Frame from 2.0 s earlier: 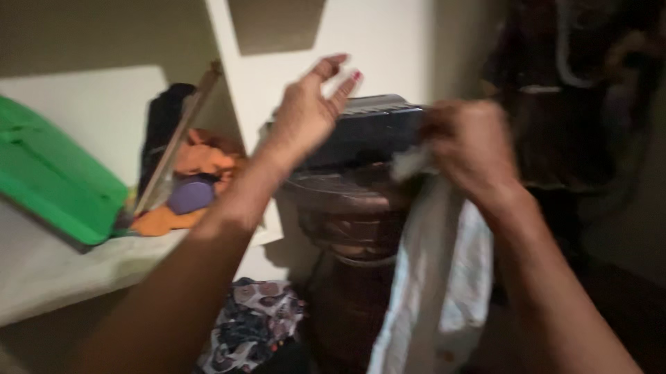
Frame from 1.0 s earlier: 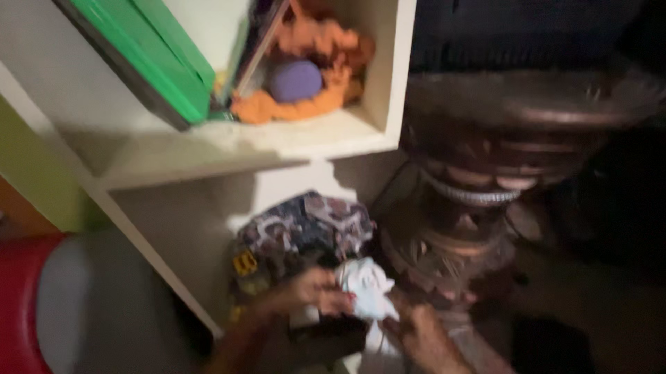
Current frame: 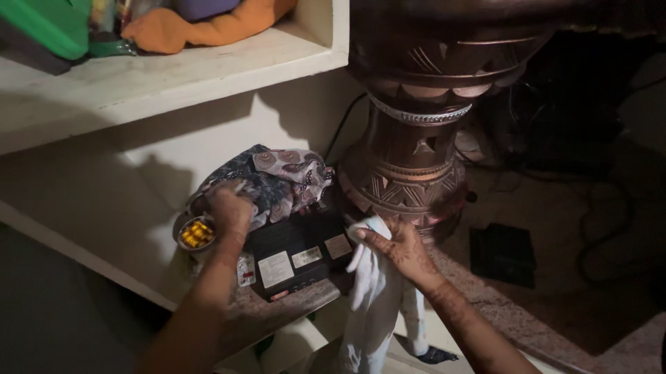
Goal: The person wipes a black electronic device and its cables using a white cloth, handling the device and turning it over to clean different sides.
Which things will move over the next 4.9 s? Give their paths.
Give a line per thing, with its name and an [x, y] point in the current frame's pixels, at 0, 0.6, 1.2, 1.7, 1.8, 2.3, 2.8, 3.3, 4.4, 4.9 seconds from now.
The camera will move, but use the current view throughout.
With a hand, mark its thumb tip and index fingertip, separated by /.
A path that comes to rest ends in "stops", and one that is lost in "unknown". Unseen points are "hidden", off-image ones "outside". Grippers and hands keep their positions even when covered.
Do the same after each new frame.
white cloth: [377, 296] [343, 296] [357, 304] [368, 299] [369, 298] [370, 295] [367, 297] [366, 299] [336, 260] [337, 265]
dark patterned fabric: [268, 185] [257, 185] [257, 185] [257, 185] [260, 189] [236, 177] [175, 179] [210, 196] [199, 188] [199, 188]
black set-top box with labels: [300, 252] [279, 265] [289, 253] [293, 251] [293, 251] [293, 251] [293, 251] [293, 251] [282, 251] [283, 251]
left hand: [245, 192]/[241, 182] [287, 239]/[289, 215] [267, 252]/[268, 232] [272, 187]/[292, 154] [268, 192]/[298, 162] [225, 152]/[228, 151] [175, 168]/[169, 164] [213, 188]/[201, 179] [261, 254]/[258, 214] [265, 269]/[259, 210]
right hand: [362, 233]/[361, 234] [322, 225]/[309, 199] [347, 243]/[331, 225] [350, 253]/[335, 230] [350, 255]/[335, 231] [346, 256]/[332, 228] [349, 255]/[332, 228] [348, 253]/[332, 227] [279, 230]/[279, 209] [303, 244]/[290, 226]

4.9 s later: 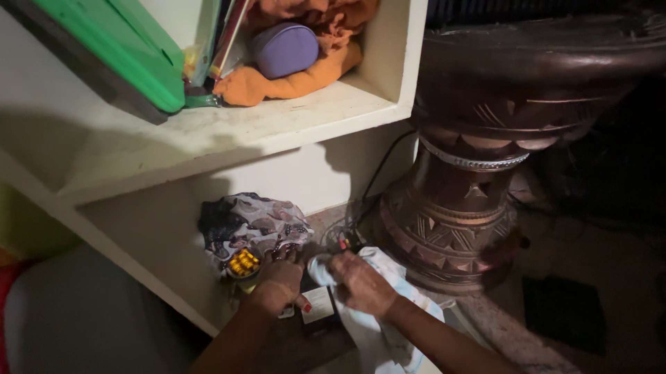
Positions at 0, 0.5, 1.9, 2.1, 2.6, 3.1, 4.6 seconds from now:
white cloth: [380, 317] [377, 328] [390, 319] [394, 312] [397, 317] [381, 308] [386, 314]
left hand: [305, 311]/[303, 250] [304, 311]/[303, 250] [308, 276]/[306, 275] [315, 274]/[313, 269] [314, 281]/[318, 259] [318, 268]/[318, 265] [316, 276]/[323, 256]
right hand: [346, 290]/[334, 270] [330, 289]/[315, 271] [366, 283]/[361, 255] [358, 297]/[341, 275] [372, 274]/[358, 257] [353, 278]/[335, 258] [358, 287]/[345, 256]

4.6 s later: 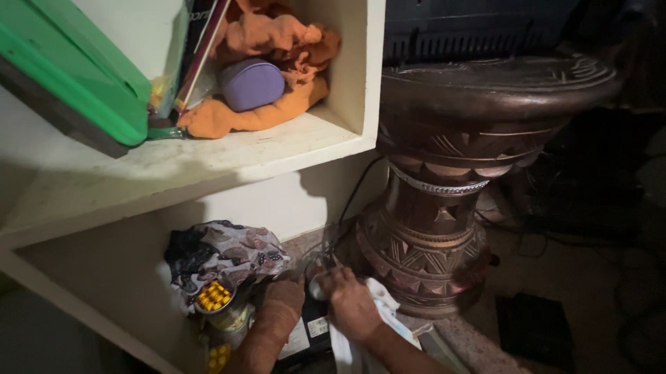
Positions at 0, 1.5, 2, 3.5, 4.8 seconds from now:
white cloth: [364, 332] [365, 317] [361, 316] [380, 334] [348, 331]
black set-top box with labels: [307, 324] [307, 323] [312, 321] [312, 312] [321, 293]
left hand: [294, 297]/[301, 276] [298, 296]/[300, 282] [299, 293]/[300, 285] [291, 291]/[294, 287] [297, 280]/[300, 273]
right hand: [336, 307]/[322, 277] [323, 308]/[316, 284] [336, 302]/[315, 284] [358, 295]/[341, 274] [316, 349]/[303, 335]

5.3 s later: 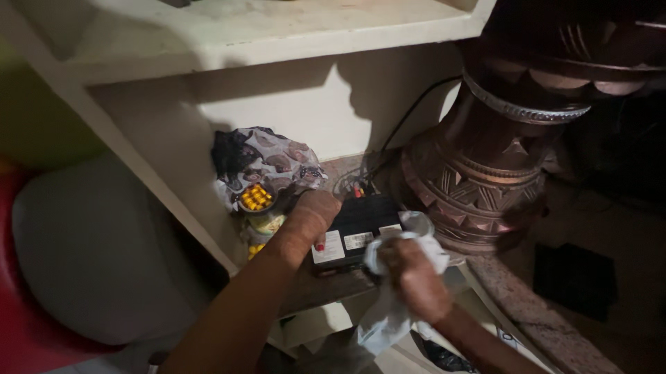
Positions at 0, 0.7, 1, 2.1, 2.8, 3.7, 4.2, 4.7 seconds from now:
white cloth: [398, 286] [391, 289] [396, 283] [389, 275] [386, 267] [382, 271] [397, 277] [395, 281]
black set-top box with labels: [352, 233] [348, 234] [351, 233] [344, 235] [344, 236] [337, 239] [345, 236] [338, 236]
left hand: [321, 231]/[329, 212] [320, 227]/[327, 213] [319, 232]/[329, 206] [314, 247]/[329, 207] [318, 247]/[336, 187] [314, 240]/[338, 179] [313, 247]/[340, 186] [314, 249]/[331, 201]
right hand: [390, 260]/[383, 247] [368, 276]/[353, 255] [392, 267]/[383, 249] [374, 247]/[352, 234] [364, 217]/[347, 200] [350, 222]/[340, 200] [368, 253]/[354, 229] [368, 243]/[357, 220]

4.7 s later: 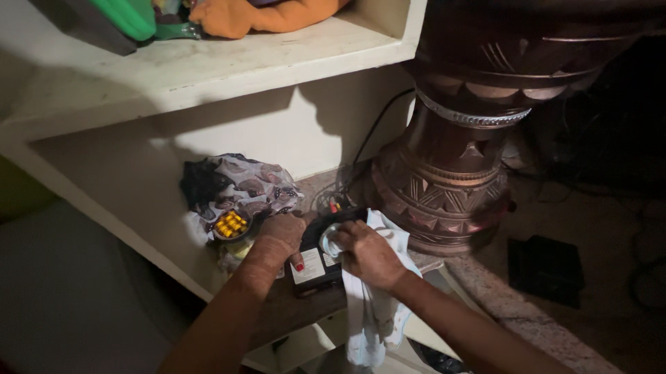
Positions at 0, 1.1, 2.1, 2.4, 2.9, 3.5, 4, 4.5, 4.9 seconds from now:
white cloth: [375, 291] [377, 289] [368, 276] [359, 268] [351, 263] [373, 262] [367, 248] [351, 237] [365, 214]
left hand: [295, 267]/[308, 218] [296, 257]/[304, 227] [296, 259]/[315, 207] [316, 212]/[319, 205] [333, 224]/[322, 218] [330, 252]/[326, 234] [330, 251]/[331, 233] [321, 229]/[320, 217] [317, 232]/[319, 221]
right hand: [345, 257]/[333, 235] [352, 257]/[337, 242] [353, 261]/[327, 260] [318, 252]/[302, 234] [329, 302]/[306, 276] [354, 216]/[344, 199] [336, 208]/[323, 196] [339, 201]/[336, 192] [338, 161]/[355, 167]

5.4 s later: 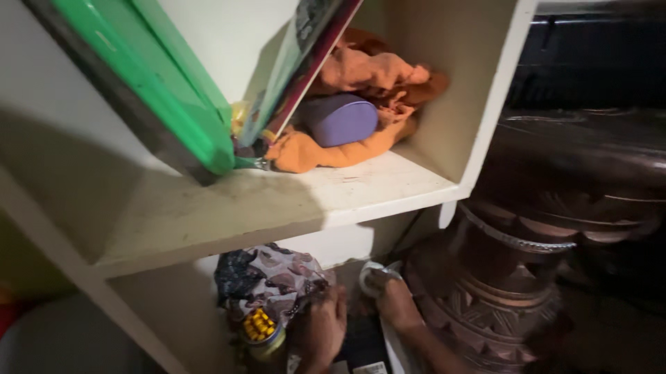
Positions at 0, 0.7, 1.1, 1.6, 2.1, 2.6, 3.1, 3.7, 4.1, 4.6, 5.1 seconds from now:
white cloth: [387, 317] [426, 339] [408, 324] [392, 317] [383, 316] [385, 312] [393, 311] [365, 270] [376, 308] [380, 314] [423, 373]
black set-top box with labels: [354, 348] [360, 347] [360, 347] [360, 347] [360, 347] [360, 347] [360, 347] [360, 347] [360, 347] [360, 347] [360, 368]
black cables with colored plugs: [395, 249] [385, 267] [380, 259] [377, 256] [367, 264] [366, 269] [371, 261] [355, 267] [369, 263] [364, 272] [364, 272]
left hand: [342, 293]/[341, 287] [387, 248]/[378, 260] [383, 243]/[380, 251] [377, 243]/[380, 248] [355, 250]/[365, 249] [332, 249]/[370, 259] [334, 246]/[371, 256] [321, 247]/[338, 262] [334, 242]/[361, 263] [330, 302]/[324, 300] [340, 349]/[328, 307]
right hand: [376, 292]/[369, 281] [378, 328]/[373, 301] [372, 332]/[369, 303] [363, 333]/[361, 314] [360, 333]/[362, 319] [364, 338]/[359, 318] [394, 311]/[383, 298] [364, 294]/[358, 289] [368, 307]/[365, 298] [374, 309]/[378, 308] [378, 310]/[377, 307]

